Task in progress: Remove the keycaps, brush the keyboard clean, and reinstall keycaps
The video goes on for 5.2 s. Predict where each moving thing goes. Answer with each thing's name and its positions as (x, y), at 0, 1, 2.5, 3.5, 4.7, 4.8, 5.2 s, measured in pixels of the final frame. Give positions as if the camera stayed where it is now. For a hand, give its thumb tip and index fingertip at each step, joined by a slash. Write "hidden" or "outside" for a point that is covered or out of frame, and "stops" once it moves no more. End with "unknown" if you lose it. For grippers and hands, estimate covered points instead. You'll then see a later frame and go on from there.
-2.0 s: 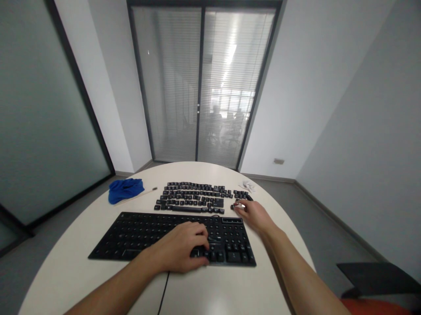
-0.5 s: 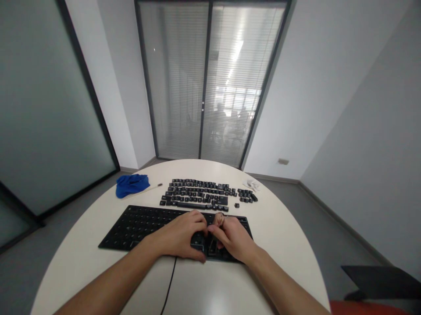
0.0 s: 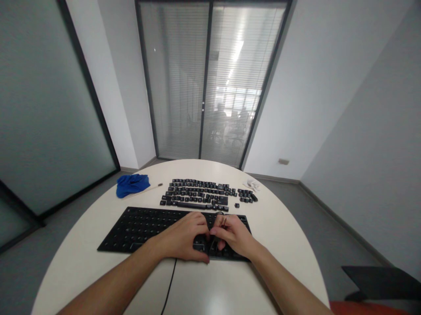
wire keycap puller: (218, 230) (227, 220) (229, 221) (244, 206) (237, 220) (232, 225) (226, 231)
small black keycap: hidden (215, 228) (214, 217) (235, 208) hidden hidden (235, 208)
left hand: (208, 263)/(209, 242) (211, 236)/(212, 233) (210, 220)/(211, 209) (220, 256)/(225, 246) (215, 256)/(219, 241) (214, 256)/(218, 237) (214, 258)/(216, 237)
right hand: (209, 229)/(216, 235) (217, 216)/(219, 222) (217, 222)/(213, 214) (237, 209)/(236, 207) (232, 210)/(232, 222) (223, 219)/(229, 229) (213, 227)/(225, 238)

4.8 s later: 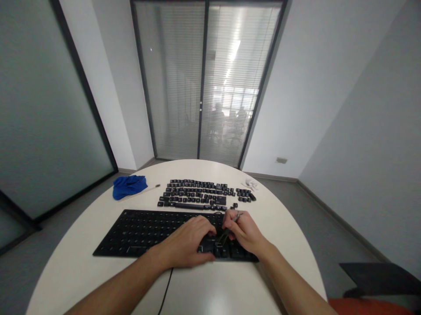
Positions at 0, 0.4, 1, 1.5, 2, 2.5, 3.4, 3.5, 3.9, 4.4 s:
wire keycap puller: (230, 226) (223, 232) (221, 236) (225, 225) (229, 229) (228, 228) (223, 224) (223, 224) (226, 215) (227, 215)
small black keycap: (217, 252) (217, 252) (217, 252) (217, 252) (217, 252) (217, 252) (217, 251) (217, 250) (214, 230) (211, 222)
left hand: (211, 258)/(215, 238) (211, 260)/(213, 238) (210, 259)/(214, 236) (214, 260)/(218, 233) (212, 260)/(218, 236) (213, 261)/(222, 241) (213, 264)/(220, 244) (214, 263)/(220, 243) (214, 242)/(216, 234) (209, 223)/(210, 224)
right hand: (221, 220)/(226, 230) (211, 229)/(222, 239) (208, 240)/(222, 250) (214, 222)/(220, 231) (221, 247)/(218, 237) (224, 241)/(221, 235) (216, 232)/(216, 232) (216, 233)/(217, 233) (218, 218)/(218, 219) (220, 217)/(218, 215)

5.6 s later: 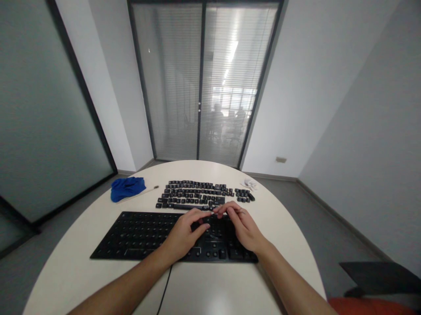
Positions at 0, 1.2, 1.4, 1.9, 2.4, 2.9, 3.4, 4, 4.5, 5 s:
wire keycap puller: (234, 213) (247, 205) (245, 207) (243, 207) (242, 207) (244, 204) (239, 219) (223, 231) stops
small black keycap: (215, 213) (240, 210) (238, 211) stops
left hand: (209, 224)/(214, 215) (212, 246)/(216, 227) (212, 248)/(217, 229) (213, 257)/(220, 238) (212, 256)/(220, 238) (213, 259)/(220, 237) (208, 256)/(217, 236) stops
right hand: (229, 207)/(220, 213) (242, 207)/(243, 204) (239, 210)/(241, 210) (236, 211)/(238, 209) (237, 210)/(237, 208) (238, 205)/(238, 206) (234, 208)/(235, 220) (211, 226)/(222, 236) (209, 231)/(220, 239) (220, 241)/(220, 238)

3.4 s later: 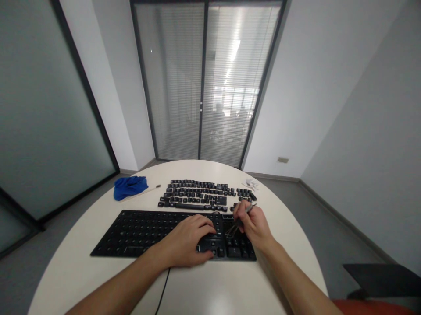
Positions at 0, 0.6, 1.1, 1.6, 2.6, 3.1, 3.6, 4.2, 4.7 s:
wire keycap puller: (241, 218) (225, 230) (224, 232) (226, 230) (230, 230) (234, 234) (233, 231) (225, 229) (224, 225)
left hand: (210, 255)/(219, 235) (209, 256)/(218, 235) (209, 255)/(216, 236) (210, 256)/(218, 236) (211, 257)/(221, 242) (211, 259)/(222, 243) (211, 258)/(222, 242) (210, 257)/(219, 246) (212, 259)/(219, 244)
right hand: (236, 208)/(237, 219) (213, 225)/(224, 235) (211, 230)/(222, 238) (222, 240)/(222, 237) (225, 244)/(223, 240) (225, 250)/(222, 244) (225, 245)/(224, 241) (216, 242)/(217, 238) (216, 235)/(217, 232)

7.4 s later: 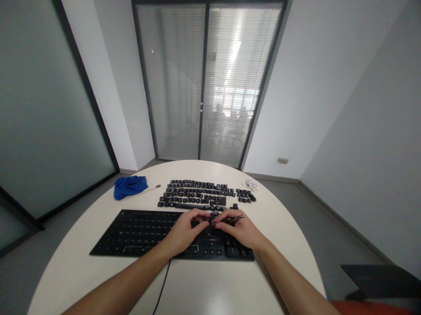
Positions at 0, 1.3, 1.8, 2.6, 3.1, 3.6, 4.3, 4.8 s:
wire keycap puller: (230, 219) (245, 204) (252, 208) (260, 203) (232, 223) (230, 224) (227, 233) (231, 225)
small black keycap: (210, 220) (234, 199) (241, 210) (239, 211) (239, 211) (239, 211) (239, 211) hidden
left hand: (208, 222)/(211, 217) (210, 232)/(211, 217) (210, 239)/(214, 222) (206, 240)/(212, 222) (207, 240)/(213, 223) stops
right hand: (214, 224)/(214, 224) (236, 202)/(234, 197) (244, 212)/(243, 210) (256, 193)/(241, 202) (222, 215)/(226, 227) (223, 209)/(225, 223) (214, 230)/(225, 240) (223, 207)/(225, 225)

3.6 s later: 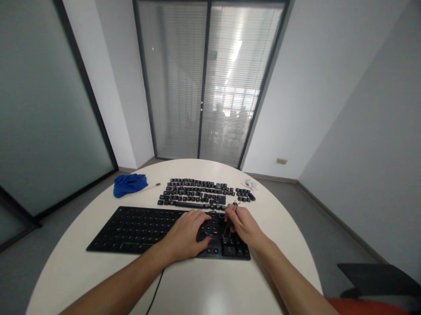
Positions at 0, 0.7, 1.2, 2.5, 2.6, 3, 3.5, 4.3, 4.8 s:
wire keycap puller: (230, 222) (227, 231) (232, 223) (229, 216) (229, 216) (229, 219) (239, 215) (234, 226) (235, 227)
black numpad keycap: hidden hidden (226, 242) (212, 217) (212, 217) (213, 219) (209, 217) (213, 219) (213, 220)
left hand: (207, 238)/(213, 222) (207, 239)/(213, 223) (209, 240)/(213, 224) (210, 222)/(212, 224) stops
right hand: (224, 207)/(226, 221) (214, 228)/(225, 238) (224, 206)/(225, 223) (218, 221)/(216, 217) (219, 220)/(217, 217) (217, 222)/(216, 221) (229, 206)/(222, 212) (218, 222)/(212, 215) (216, 225)/(214, 218)

